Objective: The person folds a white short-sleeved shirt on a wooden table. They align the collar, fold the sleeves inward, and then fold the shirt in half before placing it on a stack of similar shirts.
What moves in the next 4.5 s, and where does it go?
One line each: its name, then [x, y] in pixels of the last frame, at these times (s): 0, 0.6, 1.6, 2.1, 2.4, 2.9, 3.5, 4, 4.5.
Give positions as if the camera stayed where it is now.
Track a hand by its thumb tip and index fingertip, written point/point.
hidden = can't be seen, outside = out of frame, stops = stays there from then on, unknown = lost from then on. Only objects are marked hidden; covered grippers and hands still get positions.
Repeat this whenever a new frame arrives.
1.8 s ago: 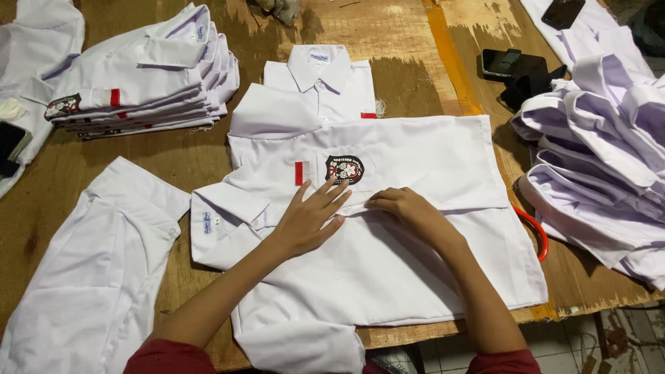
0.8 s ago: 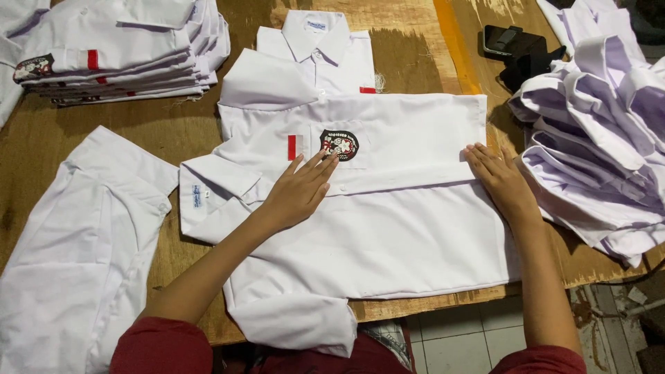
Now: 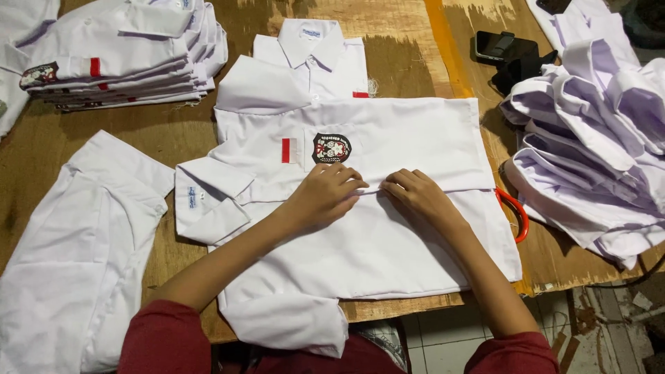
left hand: [358, 198]/[364, 187] [376, 183]/[370, 180] [371, 183]/[368, 180] [373, 184]/[370, 180] stops

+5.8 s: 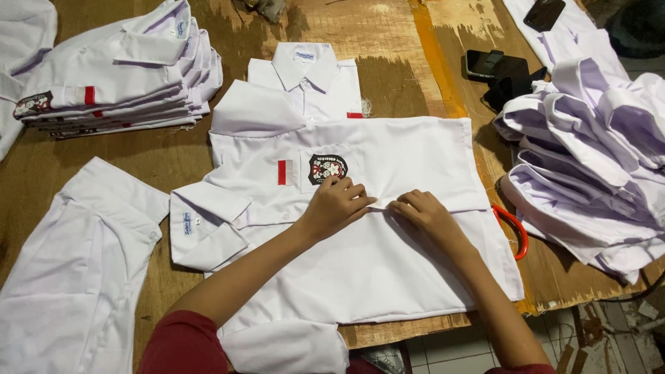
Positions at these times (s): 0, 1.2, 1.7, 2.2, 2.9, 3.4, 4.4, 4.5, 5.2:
white short-sleeved shirt with pocket badge: [348, 217] [347, 216] [345, 215] [344, 216] [345, 216] [341, 218] [319, 226] stops
left hand: [370, 207]/[368, 203] [367, 209]/[383, 193] [366, 210]/[382, 194] [366, 211]/[383, 195] [365, 210]/[383, 195] [361, 214]/[380, 197] [392, 207]/[389, 199] [396, 209]/[390, 203] [393, 208]/[388, 205]
right hand: [398, 210]/[394, 206] [419, 217]/[424, 212] [431, 211]/[436, 212] [426, 220]/[423, 208] [429, 223]/[426, 213] [468, 215]/[472, 219] [410, 209]/[406, 206] [407, 212]/[406, 210] [401, 216]/[401, 208]

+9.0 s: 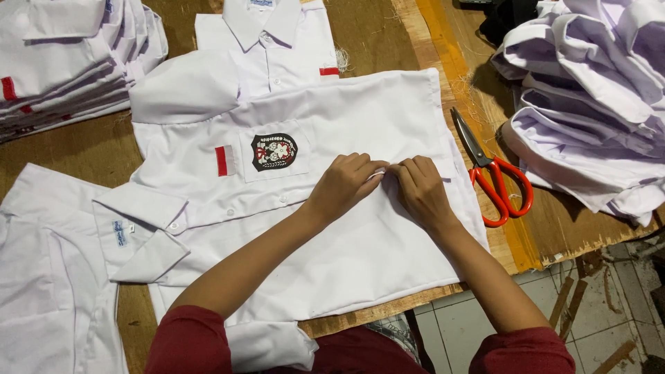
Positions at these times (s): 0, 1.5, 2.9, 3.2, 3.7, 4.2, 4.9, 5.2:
left hand: [381, 175]/[381, 165] [385, 181]/[379, 173] [412, 89]/[391, 81] [417, 67]/[405, 69] [406, 170]/[412, 139] [388, 189]/[398, 159] [385, 213]/[397, 179] [316, 204]/[320, 180]
right hand: [398, 167]/[392, 170] [393, 175]/[391, 171] [473, 253]/[485, 255] [488, 257]/[494, 260] [471, 221]/[468, 211] [447, 163]/[444, 171] [405, 186]/[402, 159] [432, 171]/[437, 156]

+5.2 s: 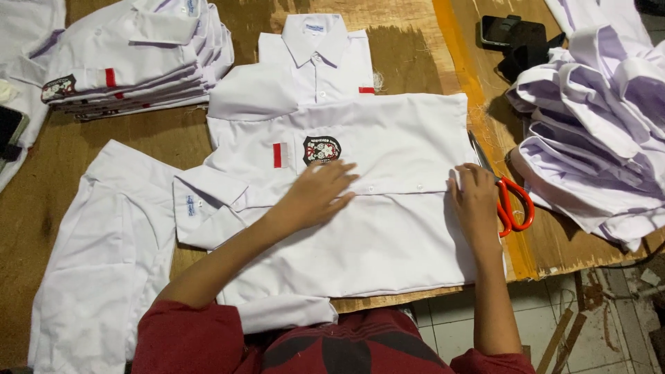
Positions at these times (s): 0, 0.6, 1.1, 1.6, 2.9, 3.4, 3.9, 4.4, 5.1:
white short-sleeved shirt with pocket badge: [341, 195] [341, 201] [343, 201] [346, 206] [336, 46] [330, 161] [333, 161] [331, 211] [331, 217]
left hand: [353, 195]/[357, 176] [221, 154]/[202, 157] [220, 148]/[209, 153] [225, 175]/[221, 181] [140, 76]/[90, 112] [227, 228]/[215, 216] [202, 194]/[199, 167] [167, 318]/[200, 317] outside/[232, 344]
right hand: [451, 180]/[456, 169] [446, 139]/[473, 139] [444, 148]/[475, 150] [468, 155]/[481, 172] [562, 90]/[615, 74] [457, 190]/[464, 175] [464, 168]/[466, 142] [491, 250]/[476, 220] [456, 216]/[448, 211]

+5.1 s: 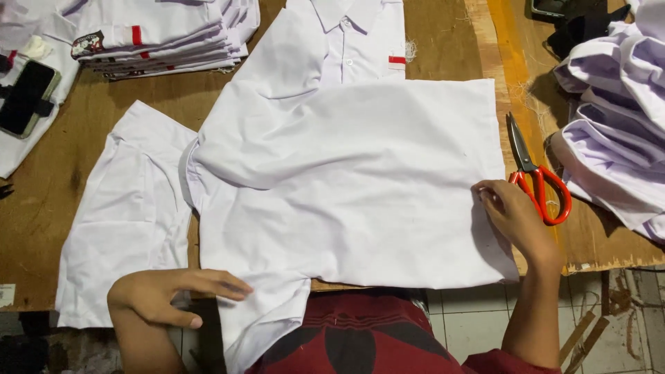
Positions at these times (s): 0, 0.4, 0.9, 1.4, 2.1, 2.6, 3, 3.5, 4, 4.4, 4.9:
white short-sleeved shirt with pocket badge: [348, 187] [345, 182] [346, 185] [348, 180] [343, 178] [351, 168] [354, 165] [348, 175] [347, 178] [349, 173] [352, 171]
left hand: [202, 327]/[242, 302] [353, 202]/[367, 182] [368, 179]/[382, 155] [358, 142]/[368, 122] [240, 86]/[219, 83] [227, 40]/[220, 41] [262, 75]/[252, 57] [292, 222]/[303, 196] [275, 239]/[283, 220] [272, 240]/[278, 225] [360, 230]/[364, 201]
right hand: [483, 197]/[474, 192] [435, 178]/[438, 148] [426, 204]/[429, 168] [394, 249]/[386, 217] [494, 236]/[505, 248] [525, 212]/[530, 230] [518, 221]/[526, 224] [512, 229]/[512, 226] [508, 225]/[519, 226] [532, 229]/[540, 227] [467, 225]/[475, 196]

